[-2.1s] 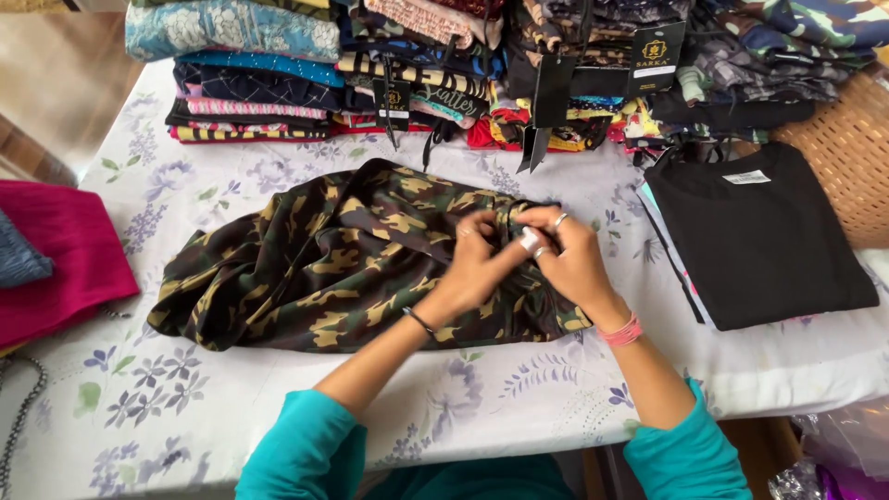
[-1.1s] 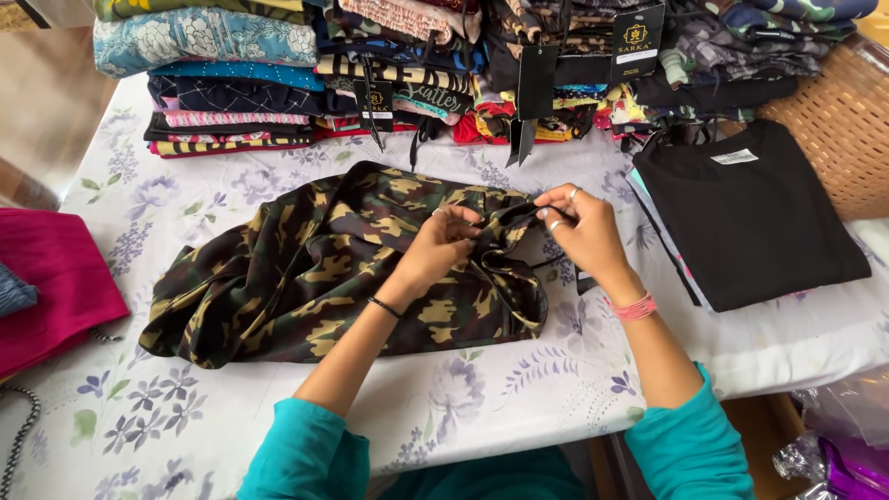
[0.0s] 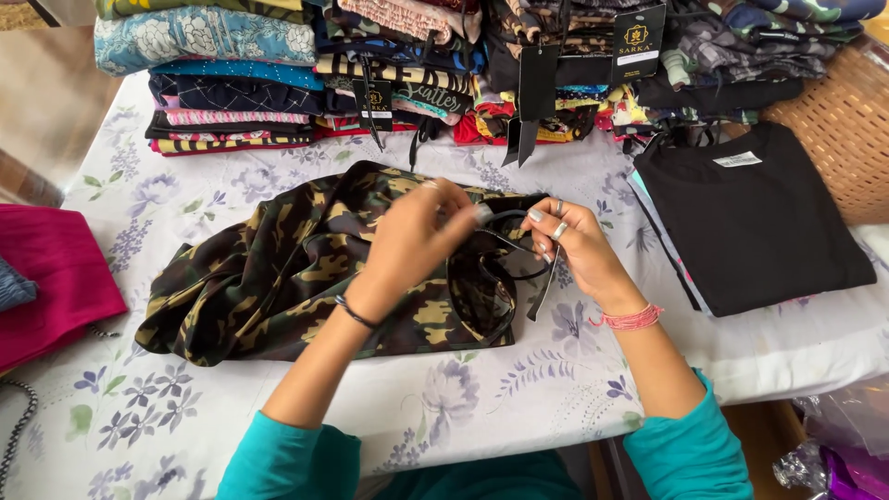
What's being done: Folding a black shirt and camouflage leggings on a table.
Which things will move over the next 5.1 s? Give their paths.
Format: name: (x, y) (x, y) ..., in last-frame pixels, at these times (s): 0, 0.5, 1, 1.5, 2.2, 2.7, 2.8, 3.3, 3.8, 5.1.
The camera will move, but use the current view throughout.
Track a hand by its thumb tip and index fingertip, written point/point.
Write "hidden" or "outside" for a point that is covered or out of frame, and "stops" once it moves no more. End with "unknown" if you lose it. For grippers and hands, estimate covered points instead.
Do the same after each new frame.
black brand hang tag: (543, 289) (512, 238) (542, 289) (518, 308) (522, 301) (514, 312) (515, 307) (548, 295) (553, 313) (520, 249)
left hand: (471, 214)/(465, 204) (475, 221)/(479, 208) (485, 250)/(492, 240) (497, 241)/(504, 228) (482, 249)/(495, 227) (480, 236)/(478, 231) (483, 231)/(479, 225) (498, 247)/(491, 230) (422, 176)/(421, 199) (429, 186)/(444, 188)
right hand: (535, 215)/(530, 229) (515, 240)/(508, 234) (541, 212)/(531, 224) (499, 261)/(489, 255) (500, 251)/(498, 248) (497, 246)/(499, 236) (501, 247)/(502, 242) (526, 237)/(512, 235) (498, 257)/(499, 261) (538, 219)/(522, 232)

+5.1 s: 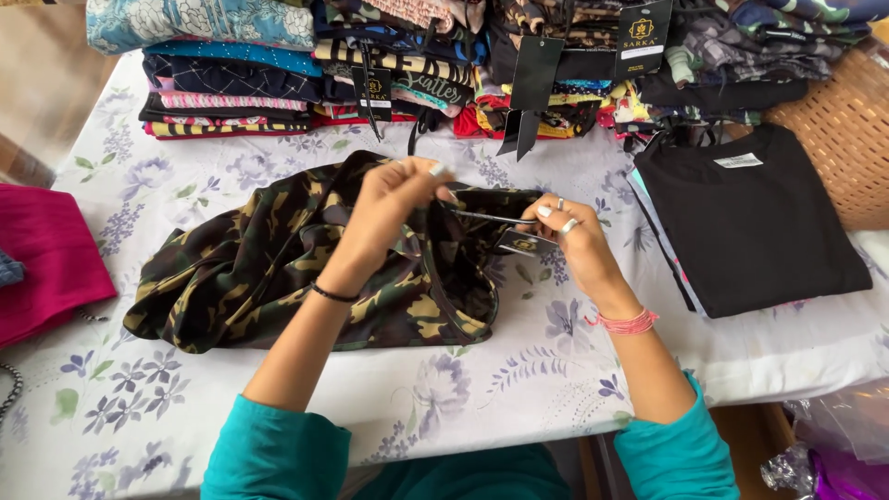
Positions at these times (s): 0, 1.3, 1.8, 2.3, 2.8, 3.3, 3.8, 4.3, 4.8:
black brand hang tag: (522, 243) (525, 275) (514, 200) (498, 186) (495, 186) (469, 183) (445, 181) (465, 247) (486, 230)
thin black ribbon: hidden hidden hidden hidden hidden hidden (499, 198) (506, 265) (671, 136)
left hand: (434, 176)/(449, 179) (492, 279)/(514, 265) (489, 222)/(501, 192) (451, 217)/(483, 183) (455, 209)/(448, 199) (462, 217)/(473, 193) (481, 249)/(502, 221) (522, 311)/(516, 295) (631, 195)/(677, 87)
right hand: (542, 214)/(526, 226) (519, 224)/(522, 218) (479, 255)/(498, 247) (507, 239)/(508, 241) (537, 230)/(523, 229) (546, 218)/(525, 214) (523, 229)/(512, 224) (500, 250)/(496, 221) (507, 228)/(496, 226)

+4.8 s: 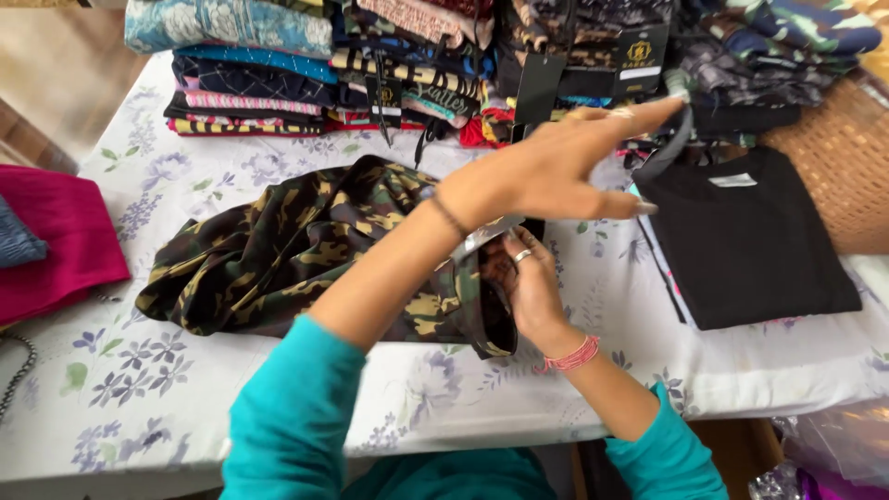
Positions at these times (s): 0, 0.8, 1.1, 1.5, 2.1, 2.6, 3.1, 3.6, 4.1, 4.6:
camouflage leggings: (326, 247) (335, 251) (332, 257) (327, 260) (328, 258) (328, 258) (322, 259) (310, 257) stops
left hand: (628, 204)/(674, 100) (495, 224)/(514, 173) (492, 229)/(506, 185) (500, 231)/(508, 219) (505, 211)/(506, 202) (508, 218)/(502, 211) (485, 220)/(475, 212) (478, 238)/(460, 235) (466, 218)/(463, 210) (465, 188)/(472, 173)
right hand: (508, 235)/(496, 232) (519, 228)/(508, 231) (503, 239)/(506, 241) (516, 236)/(522, 229) (538, 221)/(530, 219) (535, 228)/(524, 215) (518, 232)/(517, 222) (507, 238)/(503, 226) (507, 239)/(503, 226) (506, 242)/(507, 235)

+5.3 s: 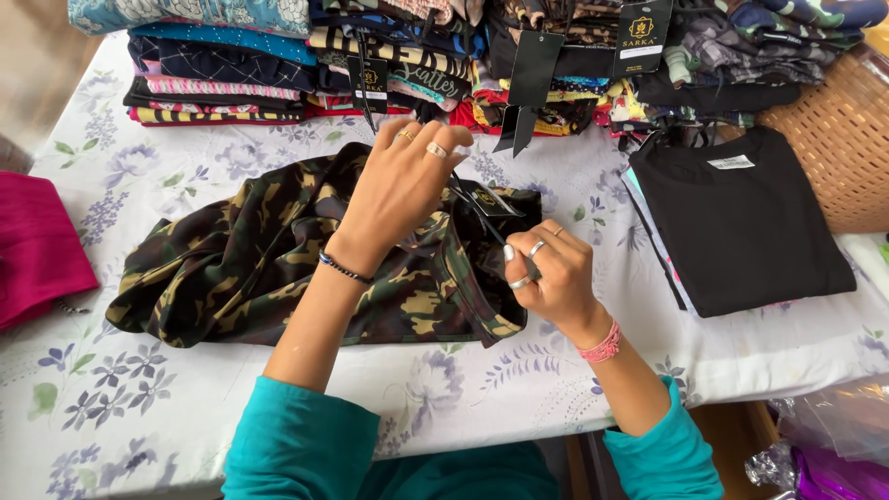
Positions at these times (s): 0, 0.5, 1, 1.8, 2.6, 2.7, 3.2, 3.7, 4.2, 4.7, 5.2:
camouflage leggings: (303, 250) (308, 248) (357, 252) (364, 239) (329, 251) (331, 251) (361, 246) (334, 246) (341, 243) (348, 249) (348, 249)
black brand hang tag: hidden (486, 208) (470, 207) (442, 205) (398, 211) (395, 206) (416, 209) (439, 212) (457, 303) (465, 281) (518, 236)
left hand: (457, 154)/(460, 136) (476, 170)/(479, 147) (520, 294)/(513, 201) (373, 140)/(355, 111) (458, 236)/(469, 218) (461, 235)/(468, 221) (483, 294)/(480, 263) (418, 240)/(442, 172) (458, 270)/(415, 249) (468, 272)/(424, 218) (476, 220)/(475, 222)
right hand: (513, 242)/(514, 244) (519, 240)/(515, 185) (574, 195)/(576, 175) (610, 175)/(624, 163) (548, 232)/(562, 200) (567, 220)/(576, 189) (631, 170)/(633, 164) (625, 176)/(629, 168) (621, 180)/(623, 171) (615, 184)/(618, 174) (612, 187)/(615, 177)

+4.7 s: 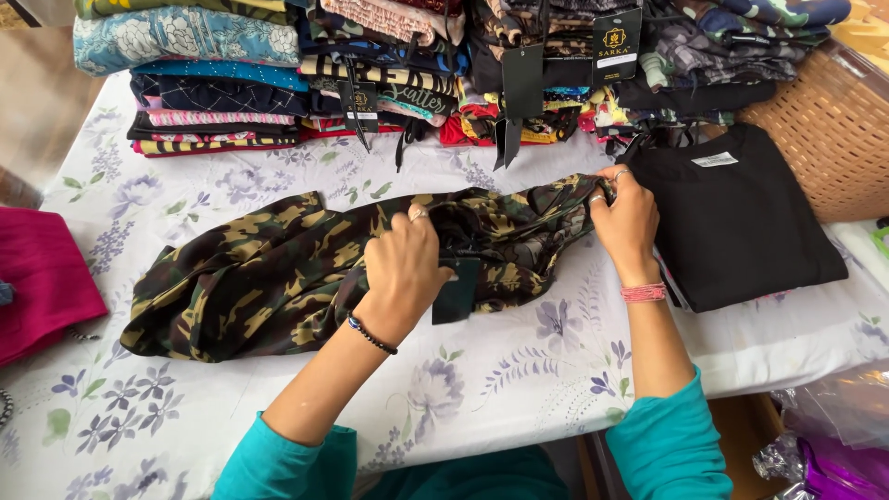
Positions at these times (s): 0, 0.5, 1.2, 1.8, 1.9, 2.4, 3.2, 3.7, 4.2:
camouflage leggings: (340, 264) (340, 264) (316, 254) (368, 257) (370, 254) (371, 292) (344, 292) (354, 274) (465, 250)
black brand hang tag: (456, 289) (504, 242) hidden hidden hidden hidden hidden hidden hidden
left hand: (459, 280)/(413, 230) (462, 229)/(462, 231) (439, 260)/(428, 207) (367, 202)/(331, 201) (368, 208)/(334, 195) (519, 371)/(571, 344) (491, 264)/(507, 234) (508, 276)/(510, 215) (424, 304)/(431, 278)
right hand: (596, 188)/(598, 178) (594, 190)/(596, 180) (612, 184)/(614, 175) (617, 175)/(608, 157) (605, 184)/(606, 160) (613, 182)/(594, 172) (521, 245)/(502, 222) (589, 235)/(583, 223) (701, 194)/(703, 178)

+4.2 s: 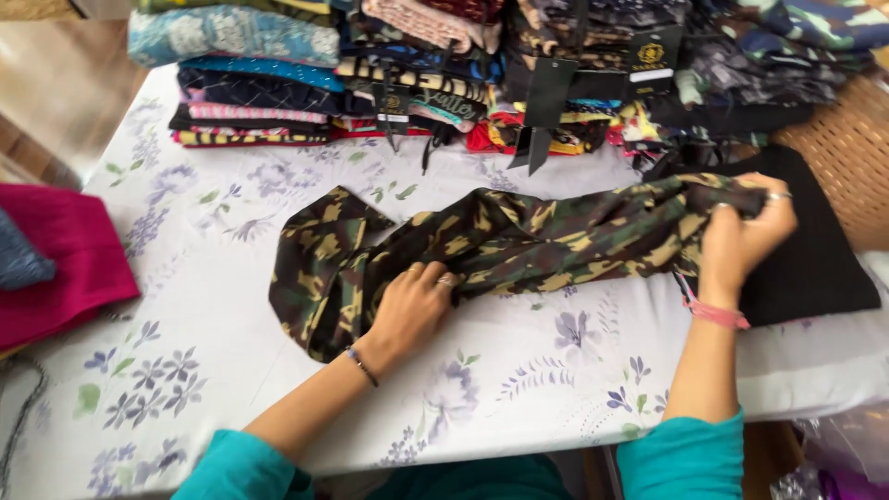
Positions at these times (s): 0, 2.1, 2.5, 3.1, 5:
camouflage leggings: (486, 247) (539, 231) (439, 274) (417, 261) (529, 270)
left hand: (442, 298)/(451, 273) (211, 249)/(197, 233) (94, 188)/(112, 198) (235, 312)/(228, 293) unknown

